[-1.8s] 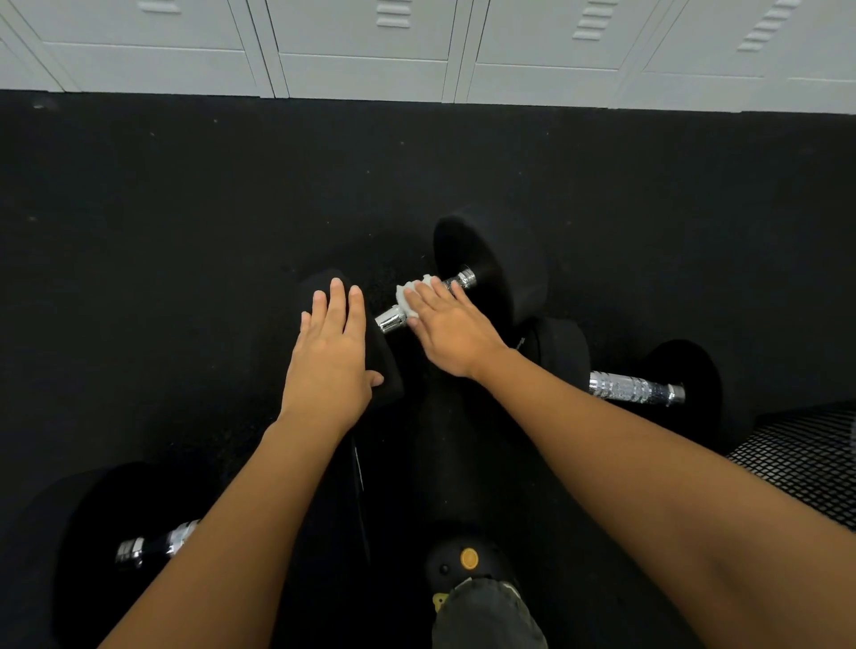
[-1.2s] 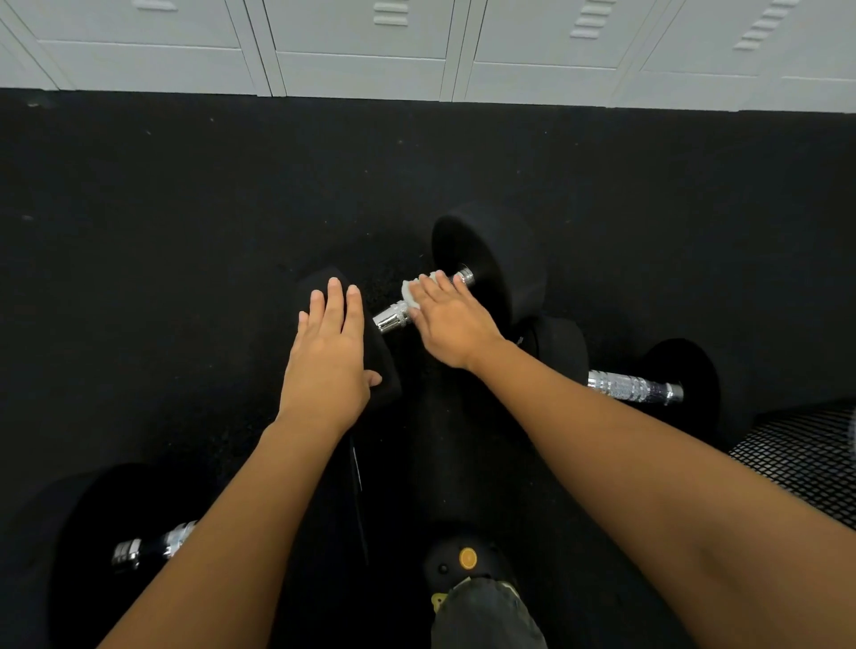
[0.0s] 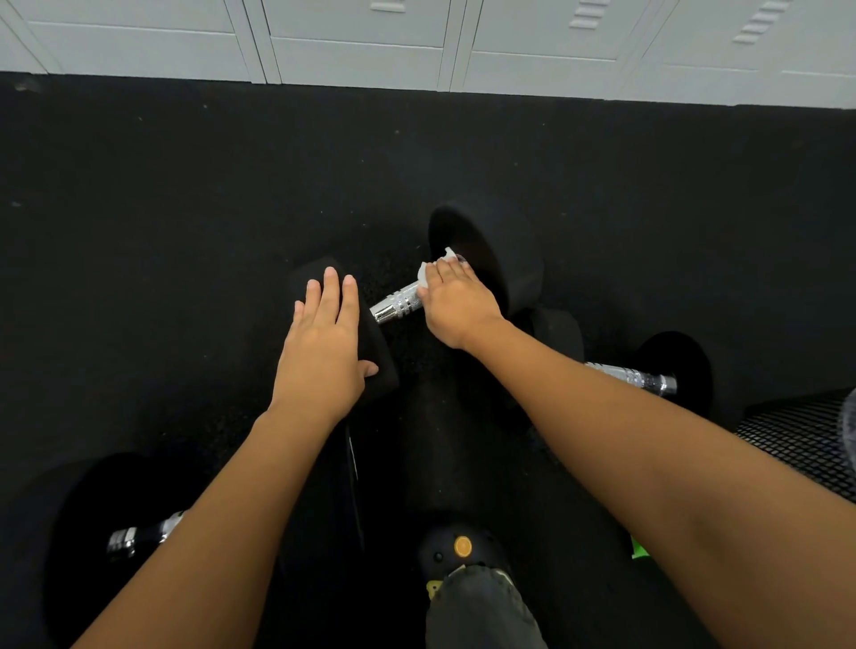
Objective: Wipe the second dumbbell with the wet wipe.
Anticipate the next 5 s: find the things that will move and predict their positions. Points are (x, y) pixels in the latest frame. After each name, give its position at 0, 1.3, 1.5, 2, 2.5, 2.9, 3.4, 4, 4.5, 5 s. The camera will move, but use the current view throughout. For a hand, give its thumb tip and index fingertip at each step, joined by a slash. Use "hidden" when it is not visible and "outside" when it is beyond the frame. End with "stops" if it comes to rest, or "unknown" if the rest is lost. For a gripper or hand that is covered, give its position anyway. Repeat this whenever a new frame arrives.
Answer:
white wet wipe: (431, 269) hidden hidden hidden hidden (428, 305) (397, 333) (388, 314) (387, 316) (445, 321)
left hand: (375, 355)/(346, 264) (376, 355)/(345, 264) (376, 355)/(345, 264) (376, 355)/(345, 263) (374, 354)/(346, 264) (375, 354)/(345, 263) (375, 355)/(346, 263) (375, 356)/(346, 264) (377, 355)/(348, 262) (457, 339)/(447, 294)
right hand: (423, 287)/(432, 261) (388, 276)/(426, 278) (376, 283)/(419, 286) (385, 279)/(426, 278) (369, 277)/(414, 292) (406, 279)/(409, 287) (378, 309)/(364, 308) (376, 301)/(370, 297) (380, 293)/(373, 292) (443, 306)/(439, 306)

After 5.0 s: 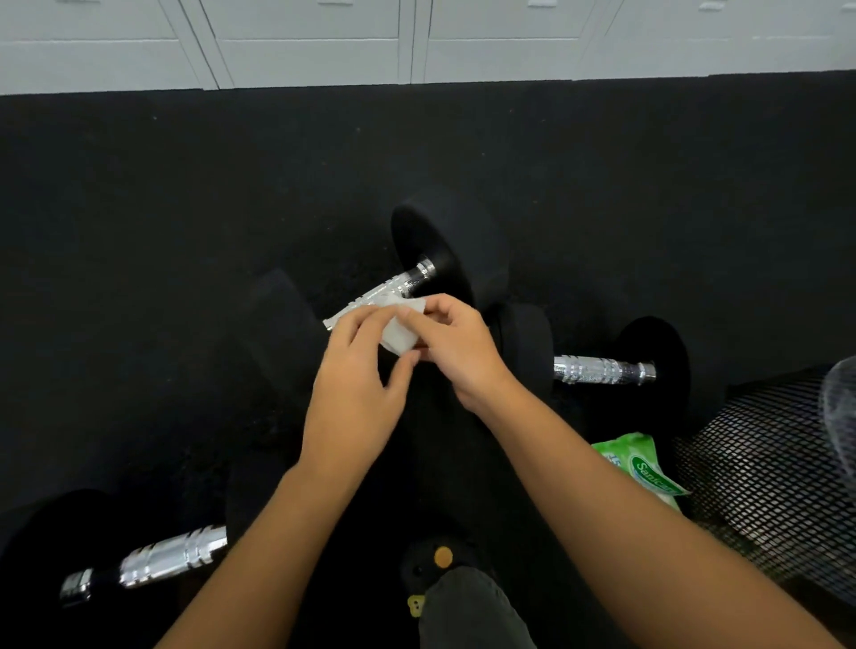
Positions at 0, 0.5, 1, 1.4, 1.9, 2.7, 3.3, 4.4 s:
white wet wipe: (401, 328) (423, 279) (418, 279) (426, 283) (423, 276) (429, 277) (425, 280) (364, 329)
left hand: (412, 347)/(399, 299) (420, 286)/(418, 269) (413, 280)/(395, 266) (426, 269)/(414, 282) (426, 273)/(406, 283) (425, 271)/(415, 279) (433, 280)/(413, 280) (340, 321)/(343, 314)
right hand: (400, 311)/(396, 312) (472, 205)/(464, 196) (436, 218)/(437, 191) (427, 228)/(439, 191) (429, 225)/(438, 191) (440, 222)/(439, 189) stops

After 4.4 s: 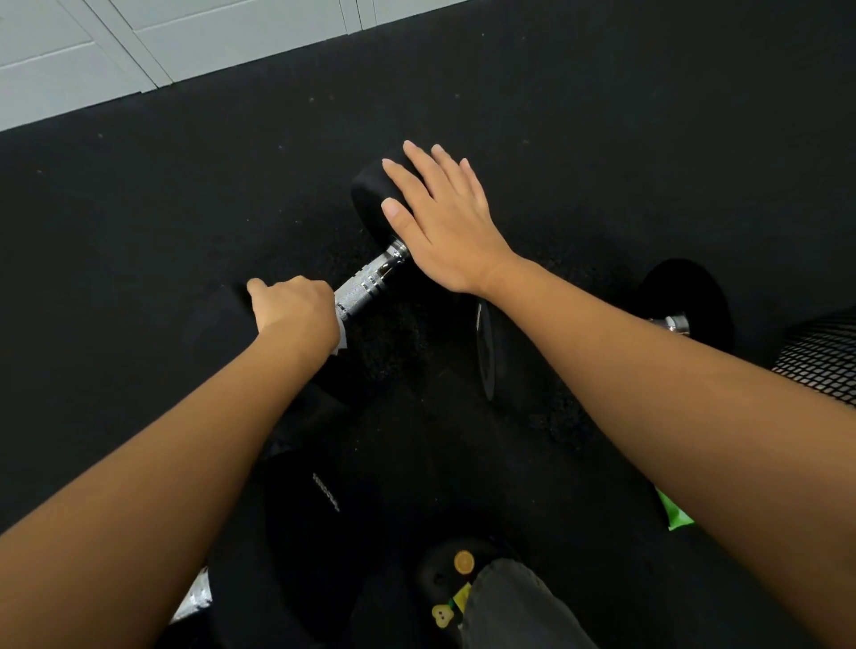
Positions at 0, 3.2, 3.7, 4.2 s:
white wet wipe: (340, 332) hidden (368, 286) hidden

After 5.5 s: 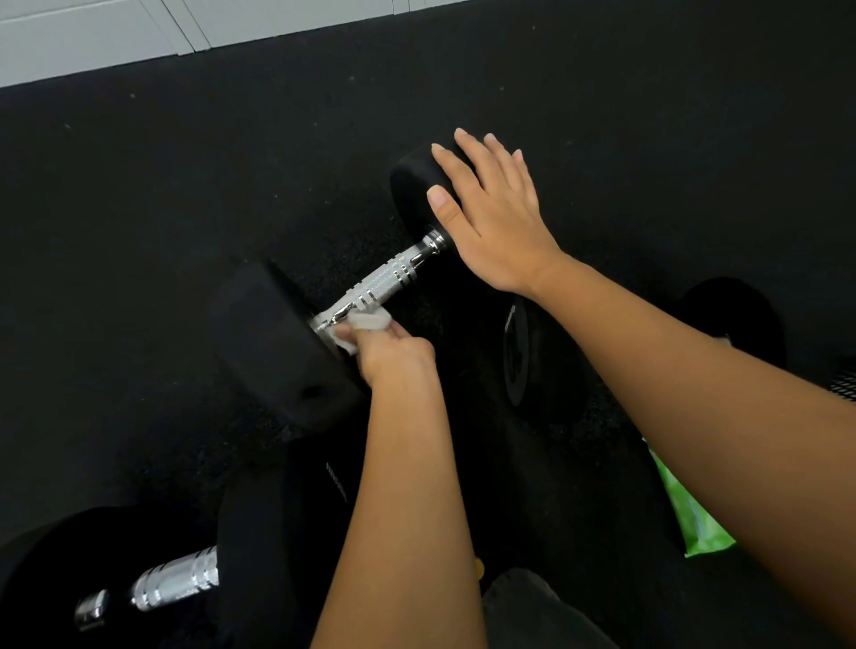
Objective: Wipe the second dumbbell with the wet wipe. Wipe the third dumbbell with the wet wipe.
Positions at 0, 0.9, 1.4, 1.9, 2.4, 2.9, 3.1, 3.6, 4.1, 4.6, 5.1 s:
white wet wipe: (364, 322) (390, 288) (415, 292) (397, 324) (395, 481) hidden hidden hidden hidden (824, 407) (616, 306)
left hand: (372, 339)/(355, 329) (373, 255)/(388, 260) (413, 259)/(417, 272) (372, 300)/(397, 294) (352, 488)/(411, 417) unknown
right hand: (437, 187)/(440, 142) (435, 188)/(440, 141) (437, 189)/(440, 143) (423, 231)/(443, 187) (413, 458)/(418, 427) unknown

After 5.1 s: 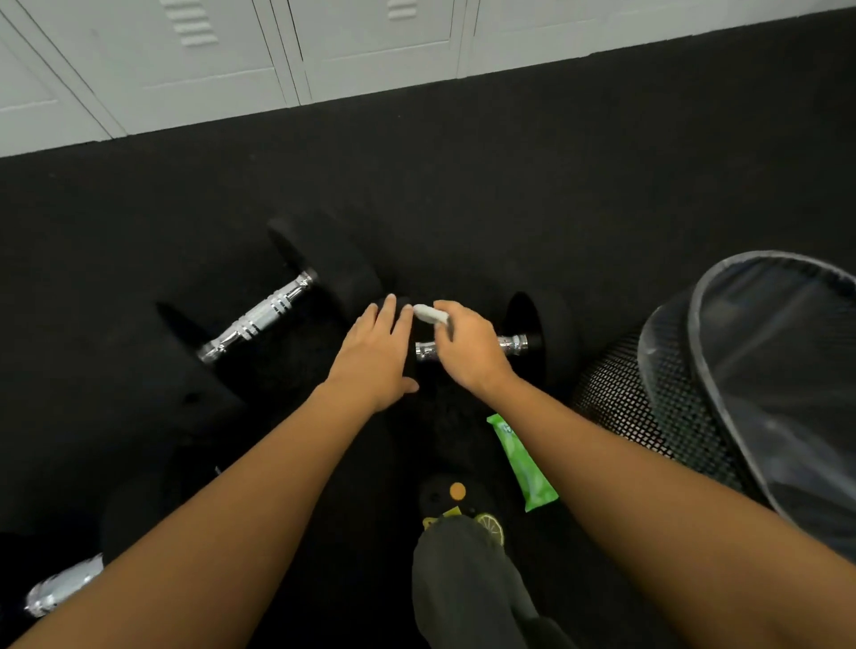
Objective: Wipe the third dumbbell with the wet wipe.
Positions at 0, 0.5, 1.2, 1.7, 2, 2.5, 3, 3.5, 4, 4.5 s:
white wet wipe: (431, 314) (428, 340) (422, 341) (428, 338) (432, 337) (443, 334) (441, 334) (437, 337) (431, 340) (435, 344)
left hand: (417, 380)/(407, 294) (416, 379)/(406, 293) (414, 380)/(404, 294) (414, 380)/(404, 294) (416, 379)/(404, 294) (416, 380)/(406, 294) (419, 379)/(405, 294) (436, 408)/(403, 297) stops
right hand: (439, 319)/(434, 297) (438, 371)/(422, 328) (425, 369)/(421, 320) (423, 370)/(420, 318) (438, 372)/(432, 319) (454, 371)/(444, 317) (453, 364)/(441, 315) (451, 370)/(436, 318) (446, 368)/(429, 320) (445, 364)/(433, 328)

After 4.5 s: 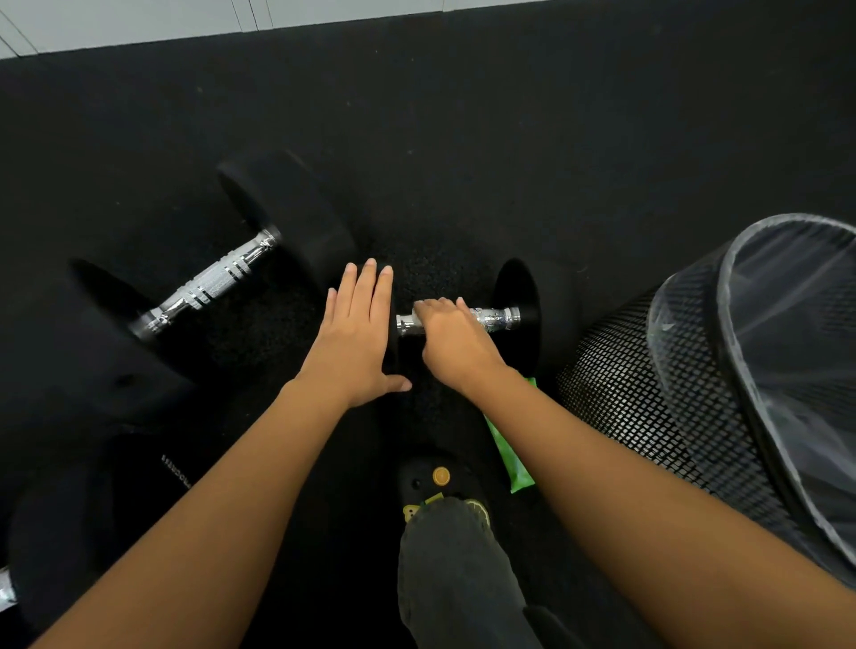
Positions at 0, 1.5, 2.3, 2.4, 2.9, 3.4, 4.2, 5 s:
white wet wipe: (417, 316) (431, 315) (450, 293) (462, 289) (446, 319) (448, 304) hidden hidden
right hand: (428, 339)/(415, 298) (447, 345)/(424, 289) (471, 310)/(445, 280) (484, 308)/(456, 273) (471, 330)/(442, 296) (451, 301)/(445, 301) (478, 321)/(468, 309) (489, 305)/(484, 305)

